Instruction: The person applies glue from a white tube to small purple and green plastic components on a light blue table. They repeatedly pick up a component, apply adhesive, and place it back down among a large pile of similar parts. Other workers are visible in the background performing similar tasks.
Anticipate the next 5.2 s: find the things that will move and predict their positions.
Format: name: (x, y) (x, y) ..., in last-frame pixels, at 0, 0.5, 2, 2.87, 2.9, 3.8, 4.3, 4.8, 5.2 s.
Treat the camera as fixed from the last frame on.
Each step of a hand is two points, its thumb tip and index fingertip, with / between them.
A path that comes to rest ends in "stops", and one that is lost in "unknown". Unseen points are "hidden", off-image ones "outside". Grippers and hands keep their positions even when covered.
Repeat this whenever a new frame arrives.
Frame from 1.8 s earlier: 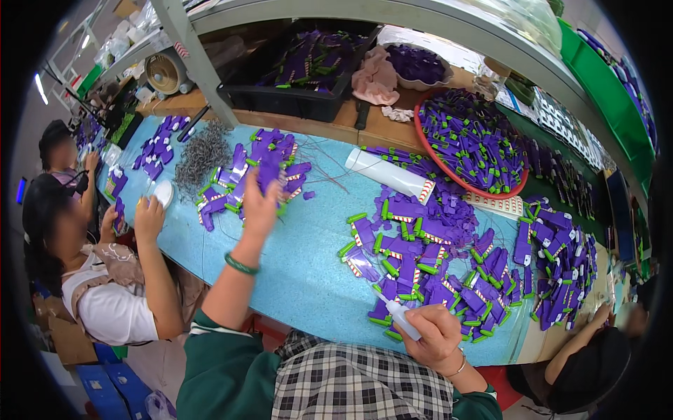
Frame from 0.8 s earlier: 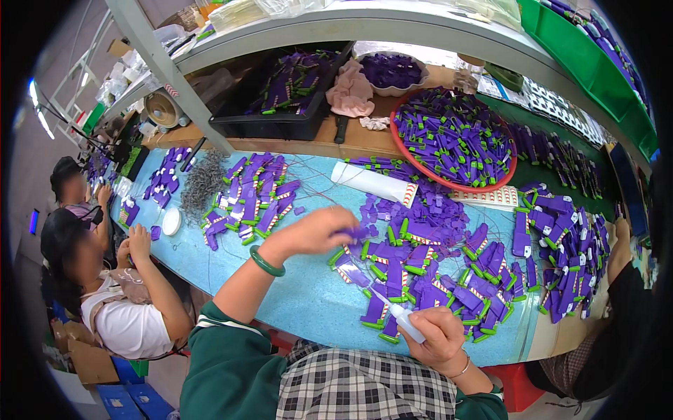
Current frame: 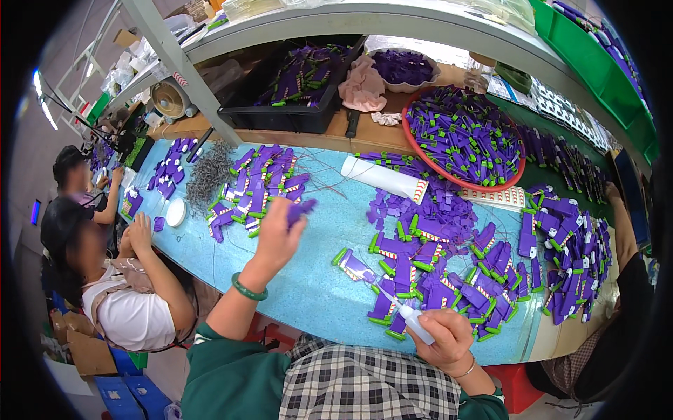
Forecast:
small white glue bottle: (415, 323) (413, 325) (402, 308) (403, 312) (403, 313) (400, 314) (399, 316) (395, 318) (392, 319)
bunch of purple and green plastic parts: (298, 211) (341, 265) (357, 288) (347, 279) (346, 279) (353, 278) (348, 277) (352, 280) (360, 274)
left hand: (301, 218)/(295, 208) (330, 275)/(333, 262) (379, 299)/(386, 287) (369, 290)/(381, 273) (367, 289)/(380, 272) (375, 291)/(377, 270) (370, 291)/(382, 274) (372, 294)/(384, 278) (379, 285)/(380, 270)
right hand: (408, 326)/(419, 318) (406, 328)/(417, 321) (401, 312)/(403, 301) (399, 317)/(405, 308) (400, 316)/(405, 307) (396, 318)/(401, 307) (396, 320)/(399, 309) unknown

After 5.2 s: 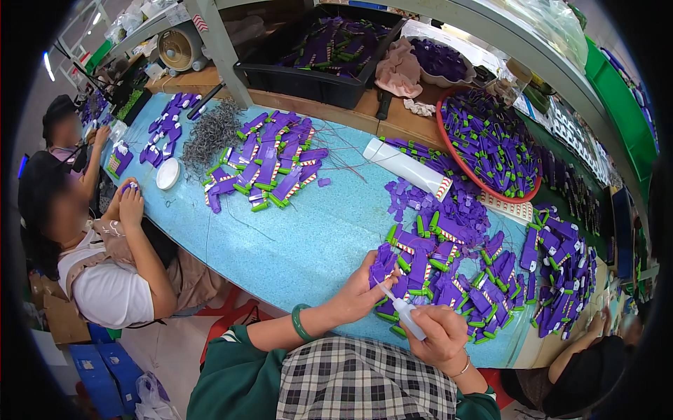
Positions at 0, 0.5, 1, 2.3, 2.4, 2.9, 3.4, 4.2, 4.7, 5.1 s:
small white glue bottle: (409, 318) (410, 318) (422, 317) (444, 324) (444, 323) (441, 322) (438, 323) (445, 322) (422, 315) (404, 313)
bunch of purple and green plastic parts: (383, 269) (354, 239) (300, 136) hidden hidden hidden hidden hidden hidden hidden
bunch of purple and green plastic parts: hidden hidden hidden (435, 234) (432, 215) (418, 224) (423, 233) (404, 252) (407, 278) (394, 290)
left hand: (392, 280)/(393, 263) (364, 250)/(361, 231) (304, 144)/(300, 118) (432, 241)/(437, 226) (429, 228)/(432, 211) (415, 234)/(419, 213) (416, 243)/(419, 225) (415, 263)/(417, 241) (404, 305)/(421, 270) (400, 312)/(415, 287)
right hand: (404, 320)/(413, 312) (405, 318)/(414, 311) (417, 318)/(428, 311) (436, 324)/(453, 319) (434, 324)/(453, 318) (430, 323)/(448, 318) (428, 324)/(446, 319) (435, 322)/(452, 317) (408, 315)/(426, 306) (391, 317)/(403, 303)

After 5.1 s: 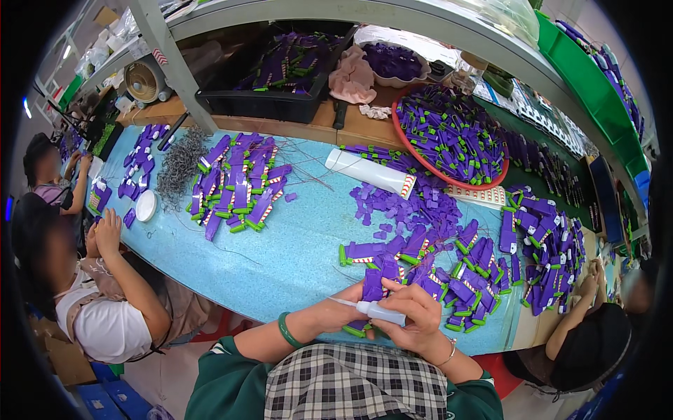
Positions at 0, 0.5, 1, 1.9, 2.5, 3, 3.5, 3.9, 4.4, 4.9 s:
small white glue bottle: (382, 313) (415, 307) (413, 304) (410, 307) (405, 311) (404, 314) (403, 314) (398, 314) (401, 316) (395, 316)
bunch of purple and green plastic parts: (371, 292) (367, 285) (366, 284) (370, 285) (366, 283) (370, 279) (369, 278) (359, 269) (357, 261) (363, 266)
left hand: (379, 312)/(393, 286) (379, 296)/(389, 281) (379, 297)/(390, 286) (378, 296)/(386, 277) (376, 294)/(390, 285) (379, 289)/(382, 265) (379, 289)/(385, 269) (372, 284)/(383, 267) (370, 277)/(369, 249) (371, 279)/(367, 251)
right hand: (371, 318)/(379, 303) (407, 310)/(419, 301) (407, 306)/(417, 295) (405, 311)/(413, 300) (399, 314)/(409, 303) (398, 317)/(407, 307) (397, 317)/(406, 308) (394, 318)/(402, 307) (396, 318)/(403, 307) (393, 319)/(397, 310)

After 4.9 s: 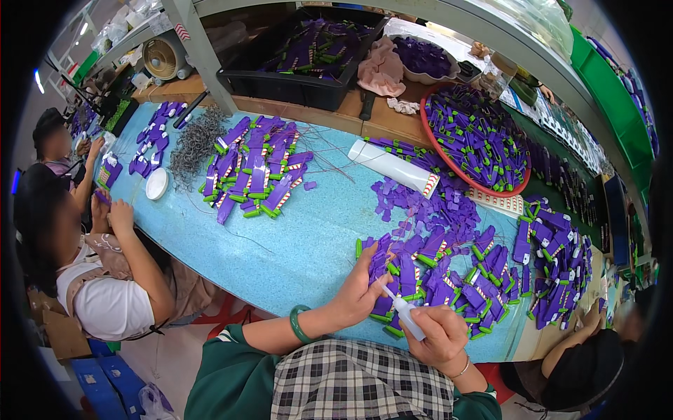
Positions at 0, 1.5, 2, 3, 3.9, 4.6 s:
small white glue bottle: (408, 317) (451, 330) (444, 327) (477, 328) (427, 325) (427, 308)
bunch of purple and green plastic parts: hidden (395, 312) (336, 251) (382, 293) (348, 257) (379, 285)
left hand: (386, 277)/(384, 248) (390, 325)/(394, 314) (339, 269)/(333, 257) (376, 304)/(382, 289) (343, 272)/(341, 249) (388, 298)/(394, 283)
right hand: (404, 320)/(412, 311) (438, 330)/(460, 328) (430, 329)/(453, 323) (462, 327)/(487, 325) (415, 327)/(433, 321) (420, 309)/(431, 301)

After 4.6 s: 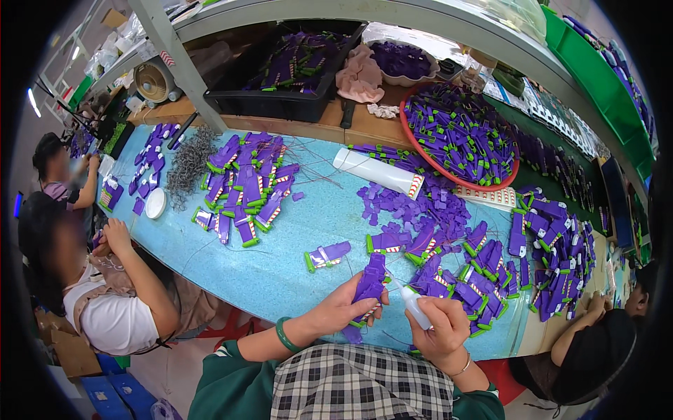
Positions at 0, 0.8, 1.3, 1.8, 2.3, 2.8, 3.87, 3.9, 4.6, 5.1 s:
small white glue bottle: (416, 308) (412, 312) (409, 314) (408, 315) (404, 315) (404, 317) (402, 320) (402, 320) (453, 274) (390, 109)
bunch of purple and green plastic parts: (369, 288) (376, 282) (366, 279) (369, 278) (373, 275) (361, 274) (362, 268) (363, 268) (345, 248) (321, 226)
left hand: (378, 300)/(384, 286) (379, 300)/(378, 277) (375, 291)/(383, 271) (377, 294)/(381, 272) (378, 294)/(377, 271) (369, 288)/(375, 267) (372, 282)/(373, 263) (372, 282)/(373, 262) (355, 253)/(357, 236) (329, 226)/(331, 213)
right hand: (410, 309)/(419, 300) (406, 314)/(414, 303) (402, 318)/(412, 308) (404, 319)/(412, 307) (402, 320)/(406, 308) (401, 321)/(407, 309) (397, 321)/(404, 311) (396, 321)/(404, 310) (440, 282)/(456, 251) (391, 116)/(392, 103)

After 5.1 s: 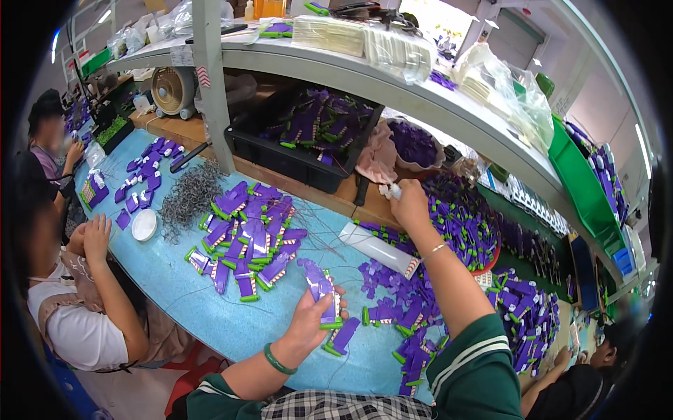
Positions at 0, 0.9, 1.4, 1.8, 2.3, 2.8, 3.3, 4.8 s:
small white glue bottle: (396, 191) (359, 291) (387, 284) (364, 337) (446, 326) (456, 362) (470, 365) (425, 377)
crumpled white rag: (386, 191) (345, 276) (391, 196) stops
bunch of purple and green plastic parts: (322, 293) (336, 295) (332, 299) (316, 288) (245, 213) hidden hidden hidden
bunch of purple and green plastic parts: (327, 322) (327, 322) (327, 322) (327, 322) (327, 322) (342, 321) (312, 309) (350, 325)
purple and green plastic part: (342, 336) (342, 336) (342, 336) (338, 365) (363, 340) (363, 340) (363, 340) hidden
left hand: (331, 295)/(332, 282) (349, 307)/(348, 286) (341, 306)/(346, 288) (316, 286)/(321, 272) (250, 222)/(242, 201) (326, 328)/(334, 308) (301, 301)/(302, 293) (330, 335)/(332, 303)
right hand: (396, 197)/(400, 186) (347, 291)/(352, 286) (371, 293)/(367, 285) (351, 348)/(350, 341) (427, 325)/(431, 313) (448, 362)/(452, 338) (462, 365)/(469, 338) (409, 384)/(413, 357)

